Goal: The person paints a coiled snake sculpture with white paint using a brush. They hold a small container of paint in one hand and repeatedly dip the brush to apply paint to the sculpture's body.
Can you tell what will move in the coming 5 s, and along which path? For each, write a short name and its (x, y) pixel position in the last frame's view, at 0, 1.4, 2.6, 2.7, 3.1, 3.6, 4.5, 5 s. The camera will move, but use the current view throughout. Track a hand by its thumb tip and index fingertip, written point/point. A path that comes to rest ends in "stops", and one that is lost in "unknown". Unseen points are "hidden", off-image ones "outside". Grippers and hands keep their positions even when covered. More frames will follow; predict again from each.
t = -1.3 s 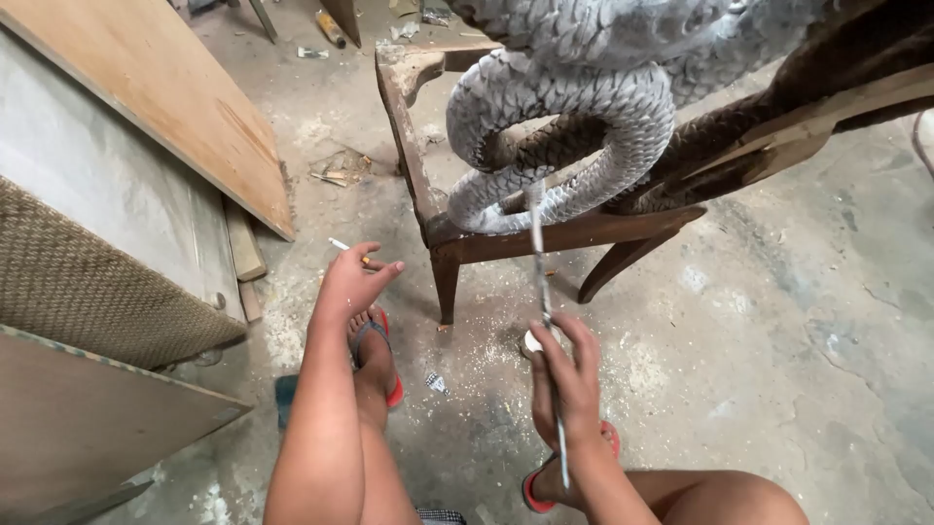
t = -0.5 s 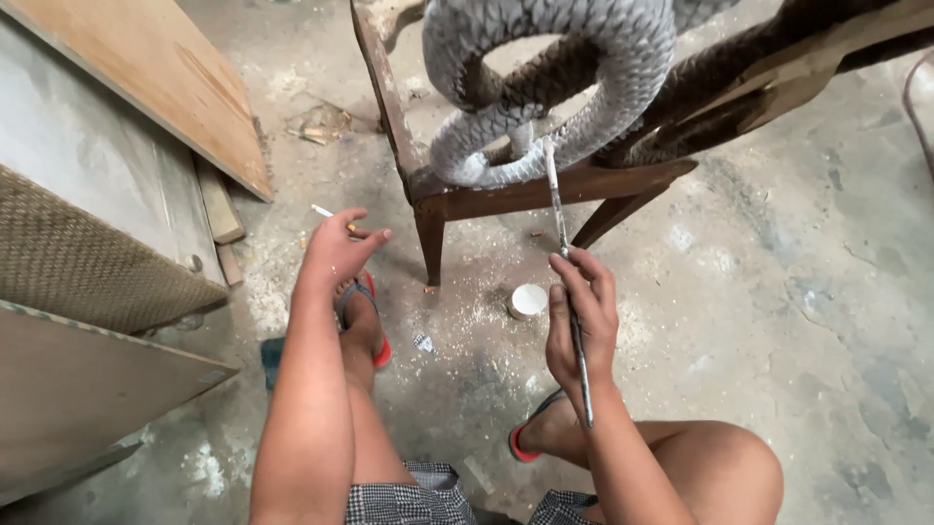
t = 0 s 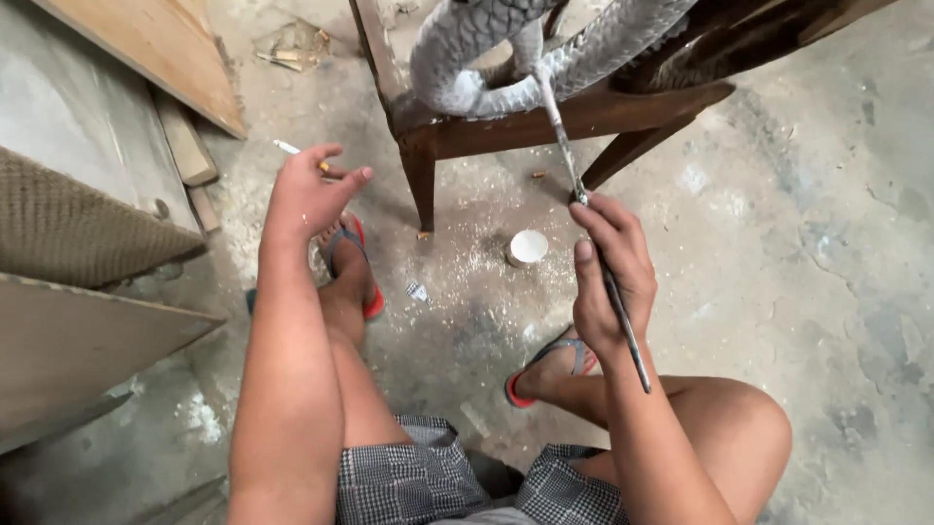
long thin paintbrush: (584, 204) (591, 200) (596, 206) (590, 202) (568, 225) (609, 205) (573, 244) (582, 254)
cigarette: (296, 153) (288, 144) (261, 141) (261, 142) (267, 142) (271, 147) (261, 147) (259, 146)
left hand: (375, 175)/(346, 152) (359, 164)/(330, 144) (335, 159)/(308, 143) (334, 159)/(306, 142) (338, 161)/(311, 146) (345, 168)/(317, 152) (334, 171)/(305, 153) (328, 170)/(302, 153)
right hand: (586, 239)/(576, 208) (606, 231)/(593, 199) (599, 237)/(586, 202) (593, 232)/(582, 201) (564, 251)/(551, 222) (612, 230)/(596, 190) (565, 237)/(561, 241) (576, 244)/(571, 247)

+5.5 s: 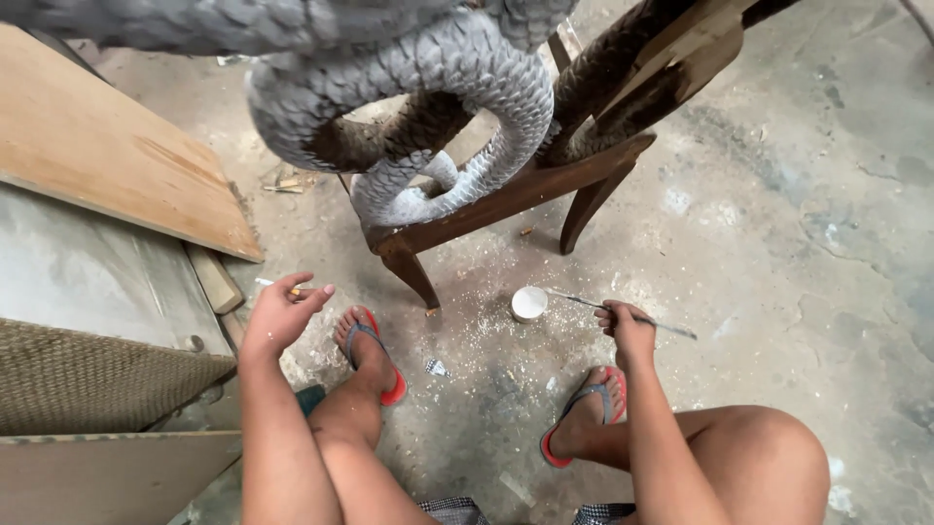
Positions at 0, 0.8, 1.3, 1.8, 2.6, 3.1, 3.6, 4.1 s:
long thin paintbrush: (616, 311) (495, 315) (492, 309) (488, 310) (506, 300) (485, 306) stops
cigarette: (273, 284) (277, 289) (277, 285) (283, 286) (291, 284) (293, 284) (294, 285) (301, 282)
left hand: (332, 290)/(311, 278) (339, 298)/(319, 284) (337, 294)/(319, 279) (340, 295)/(322, 280) (349, 295)/(328, 280) (350, 294)/(329, 280) (352, 296)/(332, 280) (360, 295)/(339, 280)
right hand: (614, 305)/(604, 303) (489, 325)/(480, 294) (488, 324)/(481, 296) (483, 322)/(477, 295) (503, 318)/(493, 289) (482, 315)/(470, 286) (483, 327)/(471, 298) (475, 325)/(464, 295)

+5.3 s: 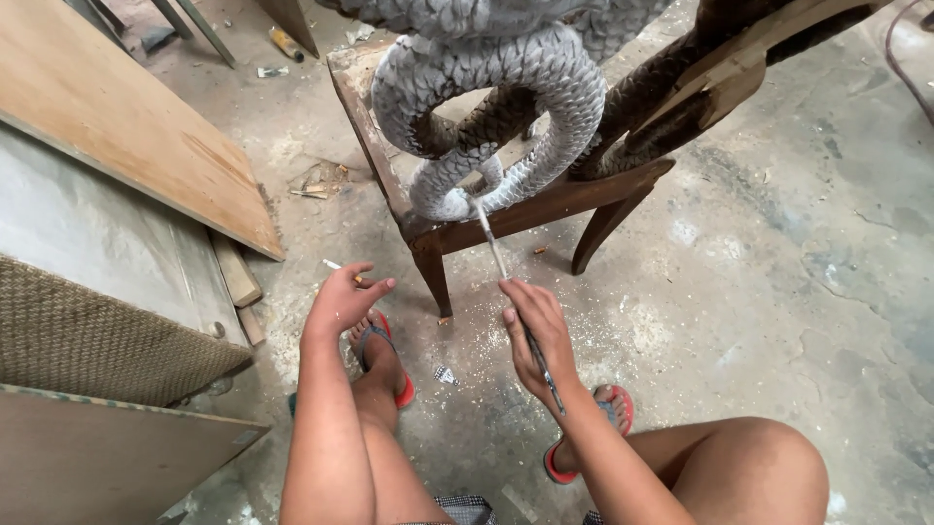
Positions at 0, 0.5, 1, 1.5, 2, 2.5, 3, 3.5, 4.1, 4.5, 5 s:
long thin paintbrush: (512, 296) (504, 301) (499, 296) (530, 284) (528, 294) (614, 288) (634, 253) (602, 277) (618, 249) (640, 258) (683, 283)
cigarette: (339, 268) (340, 268) (342, 268) (345, 269) (348, 269) (338, 275) (317, 380) (311, 382) (306, 387) (414, 354) (489, 357)
left hand: (394, 285)/(372, 270) (395, 285)/(373, 270) (398, 286)/(375, 271) (400, 287)/(377, 271) (403, 288)/(379, 273) (397, 294)/(369, 280) (368, 380)/(359, 372) (367, 375)/(357, 375) (363, 377)/(350, 379) (479, 375)/(456, 352) (539, 371)/(504, 347)
right hand: (509, 309)/(500, 282) (495, 306)/(488, 278) (487, 297)/(481, 274) (526, 288)/(511, 269) (524, 304)/(509, 282) (603, 282)/(588, 263) (630, 250)/(613, 229) (588, 278)/(568, 255) (605, 250)/(595, 225) (630, 260)/(617, 237) (665, 271)/(644, 273)

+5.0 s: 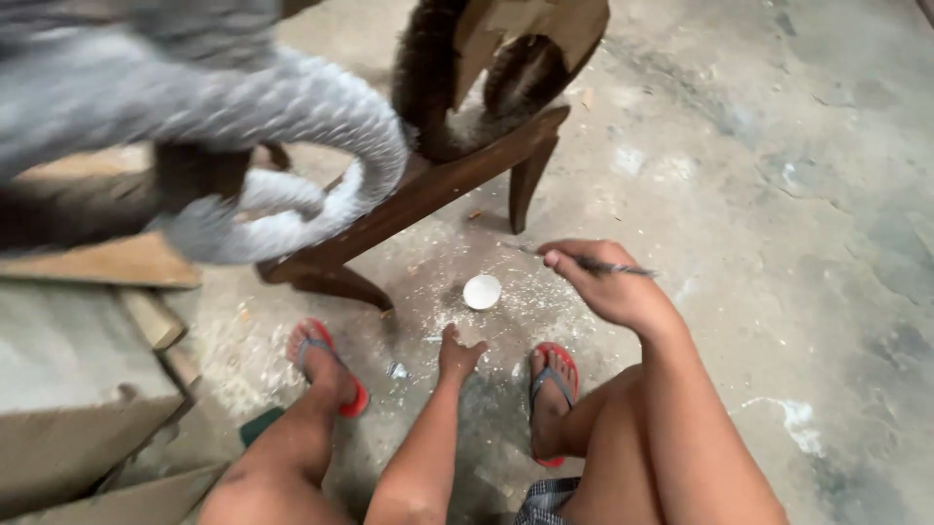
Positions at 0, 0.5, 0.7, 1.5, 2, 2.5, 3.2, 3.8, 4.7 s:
long thin paintbrush: (576, 262) (568, 245) (580, 240) (570, 211) (477, 298) (300, 347) (405, 303) (343, 379) (287, 342)
small round paint container: (482, 293) (480, 286) (481, 277) (432, 353) (162, 446) (131, 456) (90, 485) (22, 505) (28, 494)
cigarette: (435, 340) (447, 298) (447, 291) (390, 324) (212, 370) (222, 366) (202, 378) (163, 393) (163, 385)
left hand: (488, 344)/(450, 324) (496, 308)/(462, 286) (494, 301)/(467, 280) (465, 365)/(422, 314) (318, 381)/(260, 338) (317, 386)/(262, 342) (300, 395)/(246, 351) (266, 389)/(204, 356) (264, 384)/(203, 352)
right hand: (551, 255)/(535, 255) (535, 241)/(531, 255) (555, 236)/(547, 247) (541, 223)/(537, 231) (428, 306)/(420, 303) (259, 371)/(267, 371) (361, 303)/(361, 316) (344, 369)/(304, 362) (274, 355)/(267, 341)

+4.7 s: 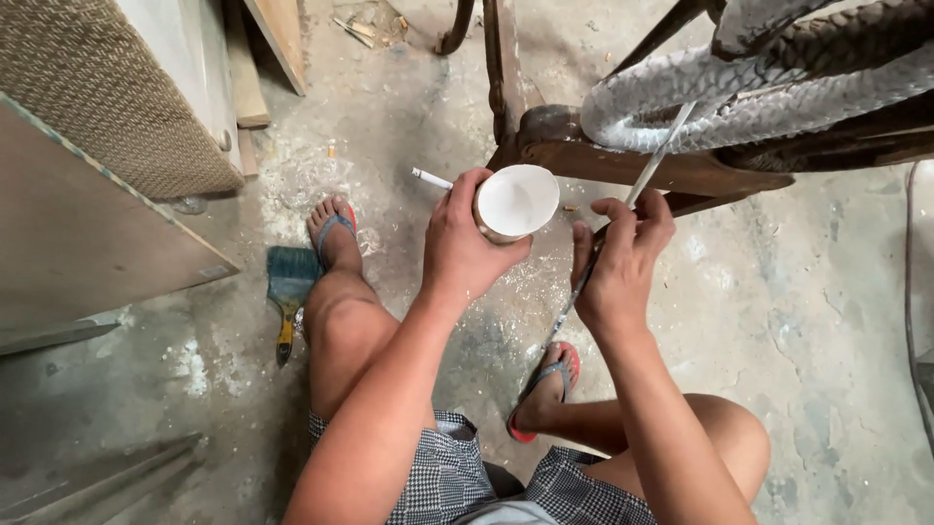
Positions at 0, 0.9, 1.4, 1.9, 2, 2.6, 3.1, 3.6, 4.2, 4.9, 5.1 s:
long thin paintbrush: (617, 220) (619, 230) (610, 223) (609, 241) (614, 229) (616, 228) (609, 229) (700, 331) (734, 319) (752, 297) (697, 307)
small round paint container: (515, 203) (517, 205) (516, 205) (516, 206) (515, 206) (512, 209) (510, 210) (536, 255) (568, 274) (537, 240) (528, 228)
cigarette: (433, 179) (435, 180) (433, 180) (433, 180) (433, 181) (431, 183) (431, 185) (474, 219) (509, 233) (466, 208) (455, 200)
left hand: (524, 238)/(492, 177) (525, 242)/(493, 179) (523, 241)/(492, 177) (523, 242)/(491, 179) (523, 242)/(491, 180) (520, 244)/(491, 181) (520, 247)/(490, 183) (540, 287)/(520, 224) (567, 306)/(552, 245) (540, 273)/(518, 213) (533, 260)/(507, 202)
right hand: (580, 222)/(599, 209) (583, 236)/(600, 223) (573, 222)/(595, 210) (579, 227)/(597, 219) (577, 227)/(599, 217) (583, 224)/(602, 215) (573, 225)/(592, 210) (660, 290)/(631, 270) (658, 287)/(643, 292) (727, 273)/(713, 266) (675, 269)/(671, 242)

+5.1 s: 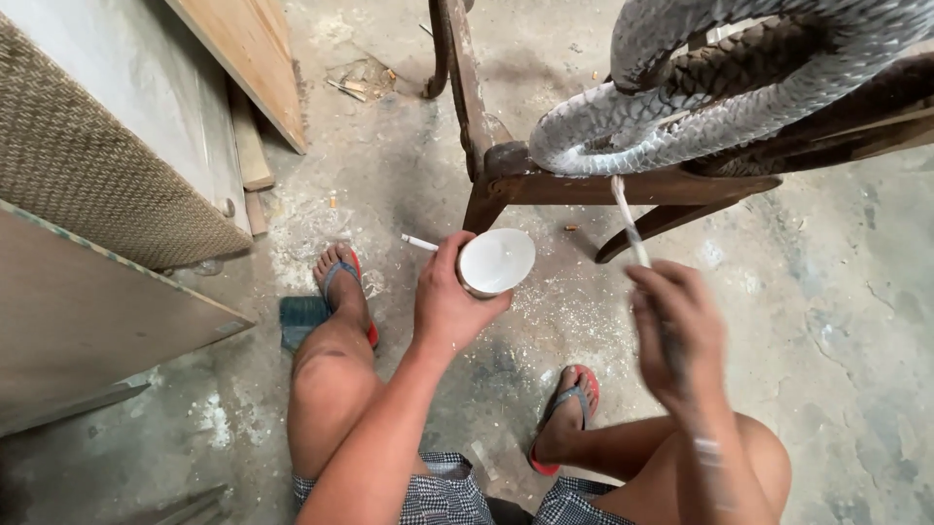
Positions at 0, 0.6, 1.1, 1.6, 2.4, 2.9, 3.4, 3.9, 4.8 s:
long thin paintbrush: (665, 328) (586, 276) (585, 273) (605, 291) (596, 291) (585, 274) (689, 307) (711, 289) (675, 268)
small round paint container: (496, 262) (487, 263) (489, 264) (491, 265) (491, 268) (492, 266) (512, 278) stops
cigarette: (422, 244) (413, 242) (415, 243) (417, 244) (418, 245) (419, 243) (444, 251) stops
left hand: (505, 293)/(474, 240) (500, 294)/(468, 238) (501, 295)/(469, 239) (501, 297)/(472, 240) (503, 298)/(472, 242) (504, 299)/(474, 243) (519, 312)/(495, 252) (515, 307)/(490, 248) (518, 303)/(490, 247)
right hand: (640, 291)/(631, 265) (574, 237)/(580, 217) (575, 243)/(581, 217) (591, 255)/(593, 230) (581, 257)/(584, 230) (573, 220)/(574, 204) (585, 288)/(571, 281) (637, 268)/(619, 277) (636, 223)/(633, 204)

